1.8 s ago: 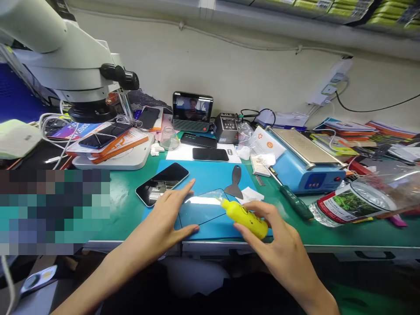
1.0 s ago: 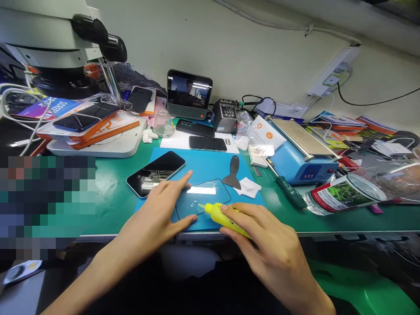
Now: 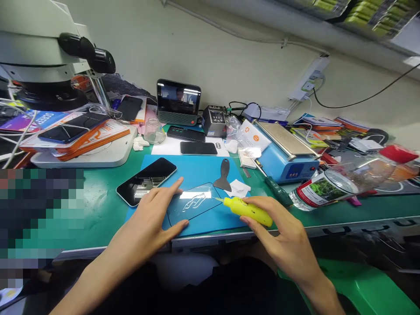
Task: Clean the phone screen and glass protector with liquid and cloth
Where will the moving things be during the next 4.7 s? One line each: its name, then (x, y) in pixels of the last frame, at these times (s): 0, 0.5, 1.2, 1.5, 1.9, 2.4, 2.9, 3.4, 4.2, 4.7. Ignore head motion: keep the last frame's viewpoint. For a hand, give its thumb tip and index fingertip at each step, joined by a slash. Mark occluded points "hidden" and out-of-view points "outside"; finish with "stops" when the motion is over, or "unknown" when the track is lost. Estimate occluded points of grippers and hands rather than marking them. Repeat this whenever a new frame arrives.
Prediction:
yellow squeeze bottle: (248, 211) (270, 179) (263, 177) stops
small white cloth: (238, 188) (238, 188) (238, 188) (237, 190) (249, 191) (211, 204) (201, 202) (200, 202) (188, 207) (180, 208)
clear glass screen protector: (194, 204) (194, 210) (196, 209) (195, 209) (195, 208) (193, 206) (187, 208) (186, 207) (184, 208) (177, 208)
left hand: (183, 216)/(182, 178) (179, 216)/(187, 183) (182, 216)/(186, 183) (183, 217)/(186, 184) (185, 217)/(185, 183) (176, 218)/(177, 185) stops
right hand: (246, 215)/(243, 201) (271, 182)/(279, 170) (252, 195)/(246, 179) (247, 189)/(242, 192) (258, 194)/(256, 195) (212, 212)/(207, 201) (202, 200)/(197, 200) (199, 202)/(199, 200) (193, 204)/(190, 208) (189, 204)/(186, 208)

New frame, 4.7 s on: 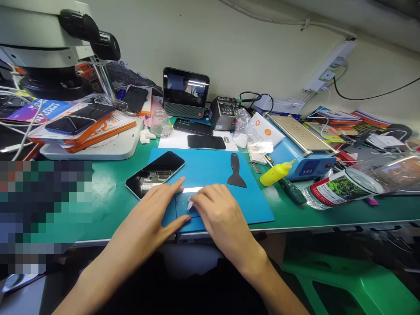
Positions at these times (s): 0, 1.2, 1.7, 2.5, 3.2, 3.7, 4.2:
small white cloth: (190, 204) (187, 213) (179, 195) (180, 202) (188, 208) (202, 203) (199, 195)
left hand: (187, 213)/(186, 179) (187, 230)/(186, 181) (185, 229)/(183, 181) (175, 224)/(178, 207) (178, 218)/(179, 196) stops
right hand: (200, 200)/(196, 204) (188, 205)/(186, 209) (186, 196)/(185, 199) (180, 195)/(179, 198) (191, 203)/(190, 207) (197, 191)/(197, 199) (205, 194)/(204, 201)

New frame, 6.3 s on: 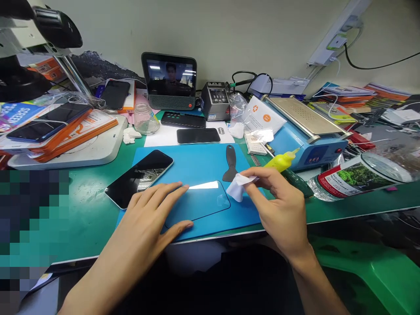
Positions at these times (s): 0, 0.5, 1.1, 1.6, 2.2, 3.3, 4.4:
small white cloth: (238, 186) (213, 196) (209, 195) (203, 196) (201, 213) (203, 190) (203, 195)
clear glass screen protector: (199, 202) (193, 199) (189, 201) stops
right hand: (241, 180)/(238, 178) (216, 210)/(208, 199) (214, 192)/(205, 190) (206, 194)/(197, 198) (200, 201)/(193, 205) (213, 193)/(204, 196) (204, 184)/(198, 195)

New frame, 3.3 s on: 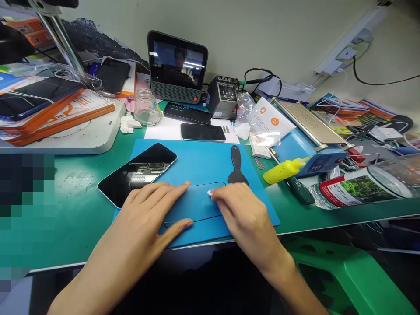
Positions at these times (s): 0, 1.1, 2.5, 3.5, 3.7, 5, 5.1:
small white cloth: (211, 192) (210, 198) (225, 201) (200, 216) (200, 217) (205, 222) (205, 222)
clear glass screen protector: (195, 203) (194, 204) (199, 203) (195, 204) (196, 204) (209, 195) (194, 199)
left hand: (189, 218)/(191, 185) (189, 218)/(190, 184) (190, 220)/(186, 178) (189, 219)/(186, 176) (190, 225)/(187, 177) (181, 218)/(190, 182) (184, 221)/(190, 181)
right hand: (221, 196)/(211, 199) (211, 186)/(204, 197) (236, 201)/(230, 214) (213, 213)/(205, 232) (213, 214)/(207, 232) (189, 212)/(183, 231) (200, 205)/(194, 224)

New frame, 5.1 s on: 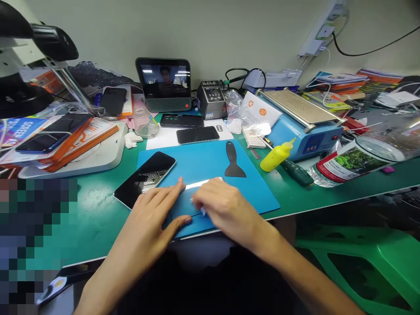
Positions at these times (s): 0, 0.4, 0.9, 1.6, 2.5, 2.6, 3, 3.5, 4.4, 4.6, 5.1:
yellow squeeze bottle: (276, 157) (276, 157) (276, 157) (276, 157) (276, 157) (276, 157) (277, 157) (248, 182) (261, 156) (259, 160) (262, 166)
small white cloth: (202, 210) (183, 212) (254, 183) (266, 183) stops
clear glass screen protector: (194, 194) (198, 190) (207, 193) (207, 185) (203, 172) (207, 172) (198, 169) stops
black smartphone with silver edge: (145, 179) (145, 179) (145, 179) (145, 179) (145, 179) (145, 179) (149, 178) (126, 187) (195, 212) (208, 208) (210, 209)
left hand: (188, 214)/(187, 179) (183, 212)/(185, 180) (185, 211)/(192, 195) (172, 169)/(183, 169) (208, 170)/(202, 154) (205, 167)/(203, 147) (155, 189)/(137, 165) (123, 197)/(112, 179) (180, 227)/(180, 201) (202, 226)/(201, 193) (195, 186)/(195, 165)
right hand: (198, 198)/(195, 214) (190, 205)/(190, 223) (257, 171)/(248, 167) (240, 172)/(230, 180) (278, 177)/(278, 161) (280, 173)/(280, 161) (280, 161)/(286, 151) (259, 177)/(243, 173) (267, 149)/(258, 148) (266, 155)/(257, 151) (273, 158)/(261, 152)

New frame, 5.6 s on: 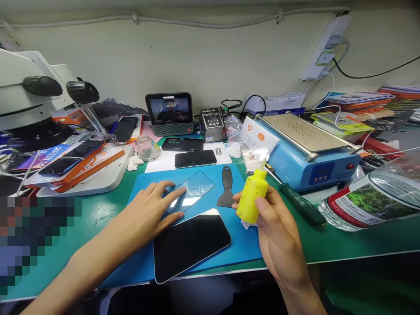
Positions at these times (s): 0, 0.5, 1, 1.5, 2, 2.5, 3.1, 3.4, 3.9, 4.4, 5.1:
yellow squeeze bottle: (253, 197) (252, 198) (243, 196) (200, 233) (195, 238) (229, 234) (277, 201) (286, 181) (268, 190) stops
small white cloth: (245, 225) (245, 225) (245, 225) (245, 225) (245, 225) (245, 225) (245, 225) (245, 225) (245, 225) (234, 220) (181, 222)
clear glass screen protector: (190, 193) (184, 194) (175, 190) stops
black smartphone with silver edge: (192, 245) (192, 245) (191, 242) (183, 230) (182, 230) (182, 230) (183, 233) (183, 234) (183, 232) stops
left hand: (180, 210)/(186, 190) (168, 204)/(184, 186) (168, 271)/(169, 220) (156, 247)/(157, 203) (157, 247)/(157, 203) (157, 246)/(157, 205) stops
right hand: (258, 192)/(249, 184) (256, 196)/(249, 185) (244, 200)/(246, 183) (206, 238)/(202, 218) (204, 244)/(199, 227) (235, 237)/(229, 220) (289, 201)/(267, 194) (288, 185)/(279, 172) (268, 203)/(289, 182) (245, 217)/(237, 210) (178, 265)/(185, 221)

